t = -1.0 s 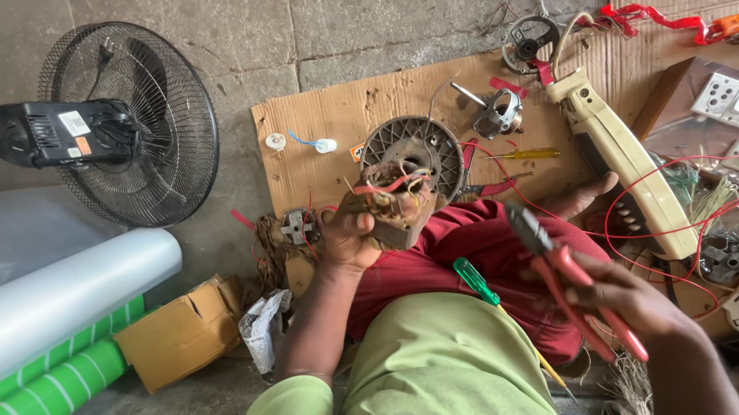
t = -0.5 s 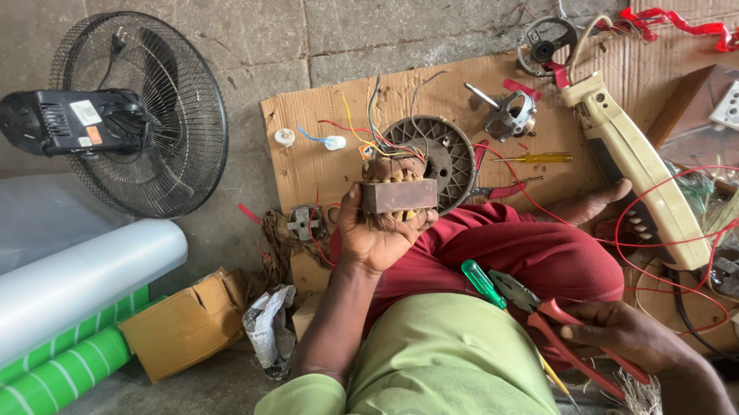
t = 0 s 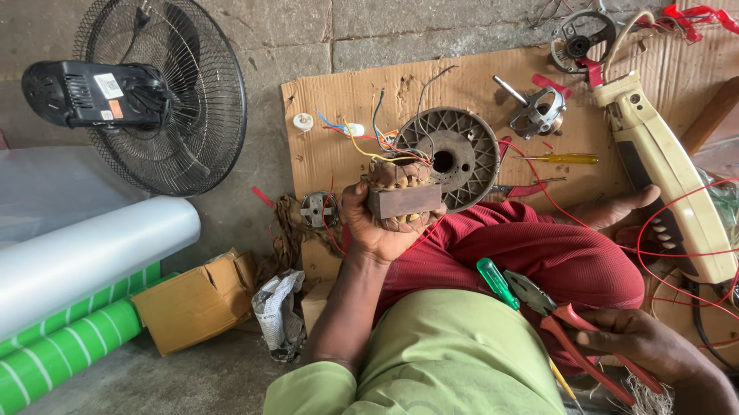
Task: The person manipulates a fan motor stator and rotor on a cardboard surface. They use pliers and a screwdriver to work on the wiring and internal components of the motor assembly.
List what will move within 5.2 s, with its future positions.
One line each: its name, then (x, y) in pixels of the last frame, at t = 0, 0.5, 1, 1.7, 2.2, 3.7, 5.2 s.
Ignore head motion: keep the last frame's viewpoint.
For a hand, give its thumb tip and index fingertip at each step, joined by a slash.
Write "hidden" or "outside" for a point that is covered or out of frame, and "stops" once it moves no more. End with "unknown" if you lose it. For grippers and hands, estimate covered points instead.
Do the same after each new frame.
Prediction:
motor stator with coloured wire leads: (404, 198) (391, 190) (371, 165) (359, 157) (430, 154) (408, 167) (408, 167)
red-handled pliers: (562, 322) (562, 319) (561, 319) (562, 319) (566, 321) (546, 321) (546, 321)
long red wire: (425, 236) (425, 236) (425, 236) (425, 236) (425, 236) (425, 236) (414, 278)
left hand: (357, 186)/(388, 176) (346, 181)/(378, 171) (326, 171)/(378, 139) (372, 179)/(378, 148) (448, 192)/(402, 135) (391, 269)/(398, 274) (269, 245)/(268, 230)
right hand: (578, 331)/(571, 329) (579, 333)/(573, 329) (581, 335)/(570, 326) (583, 332)/(574, 329) (582, 343)/(571, 322) (543, 210)/(555, 188) (658, 179)/(662, 167)

